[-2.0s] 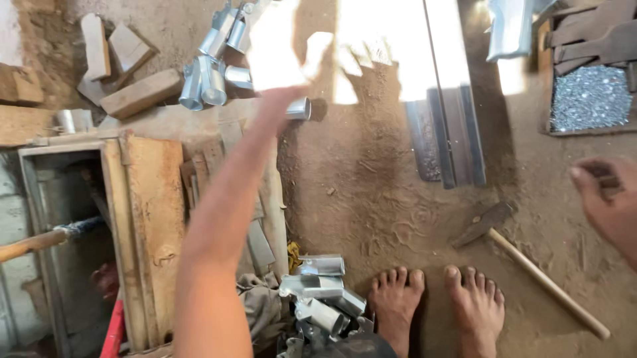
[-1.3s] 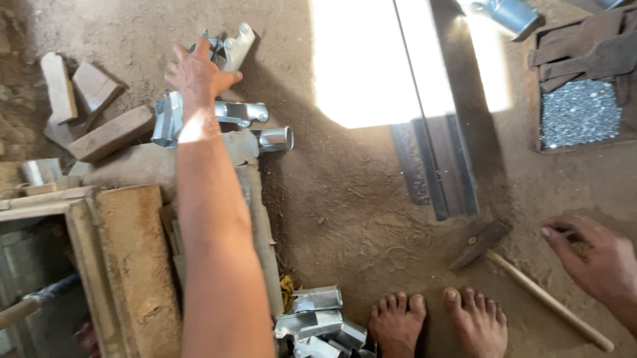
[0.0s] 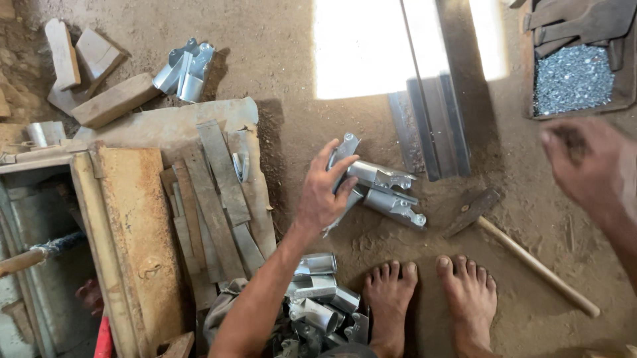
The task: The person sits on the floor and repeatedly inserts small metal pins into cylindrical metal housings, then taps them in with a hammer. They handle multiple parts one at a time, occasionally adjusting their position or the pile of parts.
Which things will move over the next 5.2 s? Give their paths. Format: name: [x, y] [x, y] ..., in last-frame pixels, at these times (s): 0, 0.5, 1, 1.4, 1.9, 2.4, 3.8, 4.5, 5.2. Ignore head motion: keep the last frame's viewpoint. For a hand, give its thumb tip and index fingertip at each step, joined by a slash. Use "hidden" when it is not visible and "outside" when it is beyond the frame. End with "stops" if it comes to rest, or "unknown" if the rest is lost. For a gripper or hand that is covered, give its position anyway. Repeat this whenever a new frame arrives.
wooden-handled hammer: [503, 239] [503, 239] [503, 239] [503, 239] [503, 239] [503, 239] [503, 239] [503, 236] [536, 248]
cylindrical metal housing: [343, 207] [351, 206] [340, 231] [446, 285] [422, 267] [421, 249] [430, 250] [422, 223] [423, 200]
left hand: [359, 180]/[358, 155] [353, 222]/[339, 205] [343, 216]/[348, 204] [458, 289]/[452, 241] [433, 272]/[428, 231] [446, 276]/[421, 207] [415, 236]/[435, 212] [426, 225]/[421, 188] [430, 200]/[423, 161]
right hand: [548, 138]/[552, 136] [541, 85]/[543, 70] [612, 99]/[595, 93] [602, 97]/[600, 90] [434, 183]/[443, 177] [440, 218]/[442, 199] [442, 247]/[445, 235] [518, 260]/[535, 246] [545, 281]/[564, 281]

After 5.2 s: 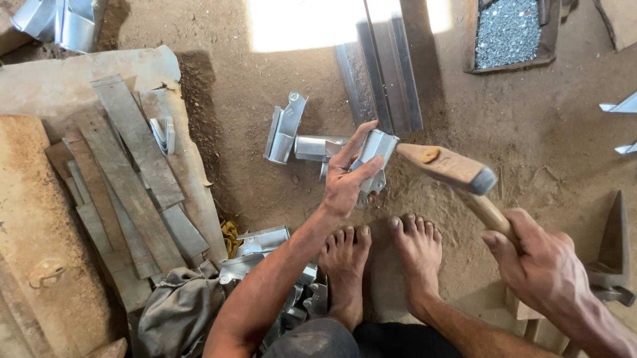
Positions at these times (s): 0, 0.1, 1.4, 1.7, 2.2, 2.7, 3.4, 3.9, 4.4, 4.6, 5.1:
wooden-handled hammer: [476, 199] [451, 174] [458, 168] [459, 171] [609, 227] [479, 196] stops
cylindrical metal housing: [373, 162] [372, 160] [372, 151] [372, 149] [377, 149] [372, 176] [362, 202] [361, 188] [346, 199] [342, 200] [358, 200]
left hand: [380, 161]/[371, 122] [380, 161]/[371, 122] [380, 154]/[374, 116] [380, 153]/[373, 116] [381, 154]/[376, 116] [369, 191]/[356, 153] [364, 206]/[356, 168] [371, 217]/[354, 170] [354, 207]/[350, 179] [349, 211]/[345, 184] [362, 207]/[361, 182]
right hand: [482, 228]/[496, 226] [472, 213]/[493, 219] [481, 210]/[502, 218] [477, 207]/[497, 203] [390, 243]/[393, 234] [526, 168]/[527, 164] [513, 32]/[511, 35] [398, 147]/[394, 140] [394, 169]/[389, 156] [377, 157]/[366, 150] [382, 151]/[378, 145]

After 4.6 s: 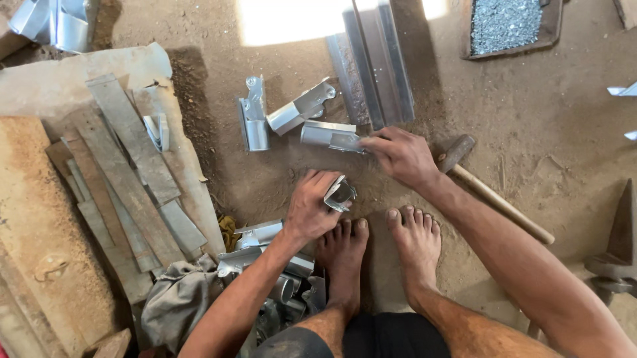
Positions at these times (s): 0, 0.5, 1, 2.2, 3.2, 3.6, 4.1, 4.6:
wooden-handled hammer: [478, 186] [478, 186] [478, 186] [478, 186] [470, 179] [487, 189] [465, 171] [435, 158]
cylindrical metal housing: [339, 194] [356, 194] [357, 194] [365, 192] [349, 134] [347, 140] stops
left hand: [347, 204]/[343, 178] [361, 200]/[358, 176] [363, 200]/[359, 176] [365, 196]/[369, 170] [358, 141]/[356, 121] [358, 143]/[351, 129] [360, 144]/[355, 131] [359, 145]/[357, 130]
right hand: [375, 149]/[364, 143] [380, 143]/[376, 138] [380, 144]/[366, 138] [375, 193]/[365, 175] [468, 193]/[492, 171] [490, 222]/[505, 207] [470, 206]/[485, 197] [455, 195]/[473, 203]

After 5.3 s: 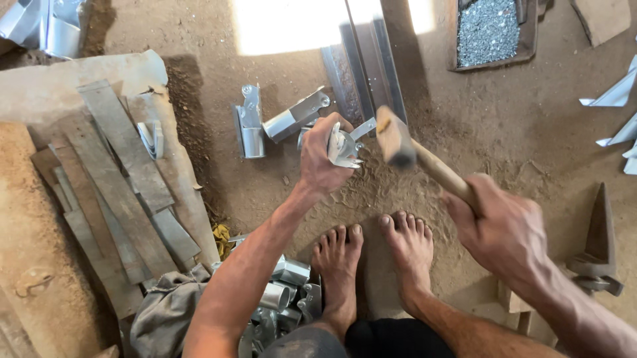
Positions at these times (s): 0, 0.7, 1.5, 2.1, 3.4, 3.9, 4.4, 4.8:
wooden-handled hammer: [426, 161] [442, 179] [439, 194] stops
cylindrical metal housing: [304, 139] [304, 139] [304, 139] [344, 192] [355, 208] [374, 217] [374, 203] [370, 205]
rusty tray of small metal pins: [493, 24] [493, 24] [499, 37] [483, 59] [481, 65] stops
left hand: [352, 152]/[348, 136] [355, 148]/[353, 129] [312, 165]/[320, 137] [339, 173]/[345, 145] [367, 210]/[352, 162] [377, 219]/[382, 172] [362, 190]/[376, 165] [367, 202]/[372, 165]
right hand: [446, 200]/[464, 198] [455, 203]/[467, 195] [452, 89]/[457, 87] [464, 92]/[467, 88] [379, 138]/[385, 128] [388, 215]/[387, 205] [381, 198]/[385, 184] [380, 200]/[382, 182]

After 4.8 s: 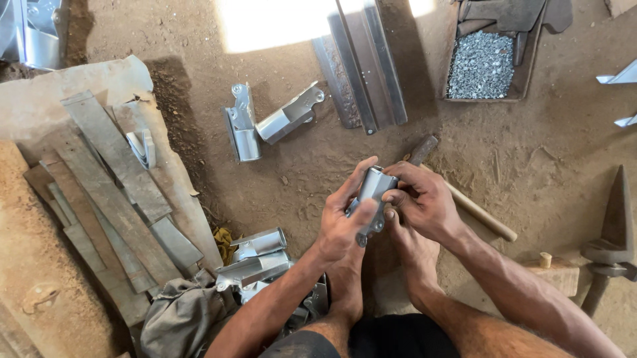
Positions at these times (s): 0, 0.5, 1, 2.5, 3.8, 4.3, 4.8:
wooden-handled hammer: [456, 194] [435, 176] [467, 181] [574, 249] [426, 181] stops
cylindrical metal housing: [371, 202] [363, 182] [364, 155] [366, 146] [351, 164] [362, 178] [359, 181]
left hand: [367, 200]/[372, 160] [367, 186]/[359, 145] [370, 154]/[355, 112] [372, 149]/[362, 108] [368, 209]/[338, 146] [369, 188]/[365, 154] [363, 185]/[364, 157]
right hand: [382, 195]/[383, 176] [441, 201]/[456, 176] [489, 231]/[498, 225] [452, 222]/[448, 201] [483, 74]/[478, 76] [383, 124]/[384, 119] [385, 170]/[373, 154]

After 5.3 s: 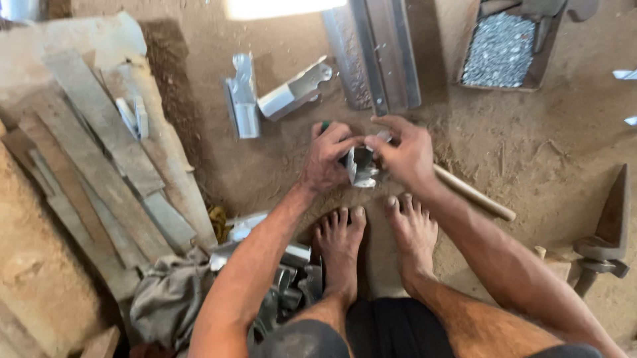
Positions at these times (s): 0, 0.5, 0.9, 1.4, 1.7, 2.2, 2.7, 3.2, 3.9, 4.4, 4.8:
wooden-handled hammer: [453, 181] [453, 181] [429, 173] [470, 152] [472, 164] [444, 137] [498, 188] [575, 211] [440, 186] stops
cylindrical metal housing: [363, 166] [358, 165] [342, 108] [350, 129] [351, 126] [352, 122] [352, 122] [350, 115] outside hidden hidden
cylindrical metal housing: [294, 89] [294, 89] [294, 89] [294, 89] [294, 89] [294, 89] [294, 89] [294, 89] [294, 89] [281, 115] [349, 176]
left hand: [360, 167]/[365, 142] [374, 173]/[374, 140] [357, 120]/[351, 99] [362, 135]/[358, 116] [361, 132]/[357, 114] [358, 130]/[356, 111] [356, 132]/[354, 111] [357, 128]/[353, 110] [354, 49]/outside [292, 123]/[259, 84] [365, 164]/[350, 113]
right hand: [372, 141]/[376, 123] [410, 154]/[420, 128] [454, 211]/[462, 212] [488, 203]/[500, 210] [492, 211]/[500, 196] [474, 192]/[496, 202] [484, 200]/[494, 188] [486, 194]/[507, 187] [501, 84]/[509, 80] [512, 49]/[518, 47] [492, 53]/[495, 52]

